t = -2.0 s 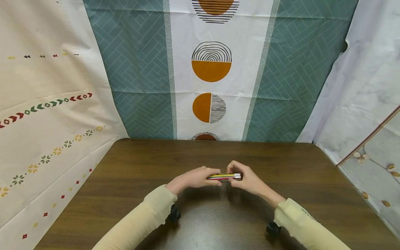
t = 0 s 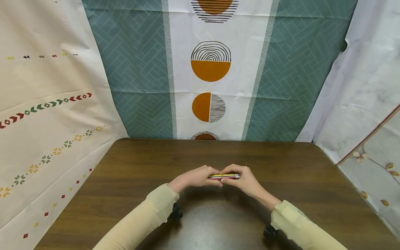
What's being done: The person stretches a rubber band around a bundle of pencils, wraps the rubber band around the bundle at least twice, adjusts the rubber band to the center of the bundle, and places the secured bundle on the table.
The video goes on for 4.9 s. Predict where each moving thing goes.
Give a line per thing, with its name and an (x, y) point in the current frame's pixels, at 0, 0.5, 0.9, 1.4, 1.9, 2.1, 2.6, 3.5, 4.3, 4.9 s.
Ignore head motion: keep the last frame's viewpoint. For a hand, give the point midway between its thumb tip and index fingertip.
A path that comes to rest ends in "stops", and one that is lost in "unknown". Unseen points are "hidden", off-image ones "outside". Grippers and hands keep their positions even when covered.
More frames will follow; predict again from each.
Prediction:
bundle of colored pencils: (218, 176) (220, 173) (218, 173) (218, 174) (218, 174) (218, 175) (218, 174) (218, 171) (219, 173) (219, 165)
yellow rubber band: hidden hidden (228, 173) (226, 174) (226, 174) (226, 175) (224, 173) (220, 171) (223, 173) (220, 165)
left hand: (221, 185) (212, 182) (210, 180) (212, 180) (212, 177) (213, 178) (212, 178) (210, 174) (213, 175) (201, 167)
right hand: (219, 178) (225, 173) (227, 176) (220, 174) (227, 176) (226, 178) (223, 176) (226, 173) (221, 174) (235, 165)

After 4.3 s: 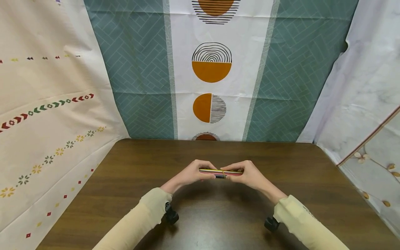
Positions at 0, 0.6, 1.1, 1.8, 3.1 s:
bundle of colored pencils: (220, 173) (220, 165) (220, 163) (224, 161) (224, 163)
yellow rubber band: (224, 174) (221, 165) (220, 163) (224, 161) (225, 163)
left hand: (214, 175) (202, 167) (200, 163) (205, 159) (204, 161)
right hand: (222, 174) (236, 166) (238, 163) stops

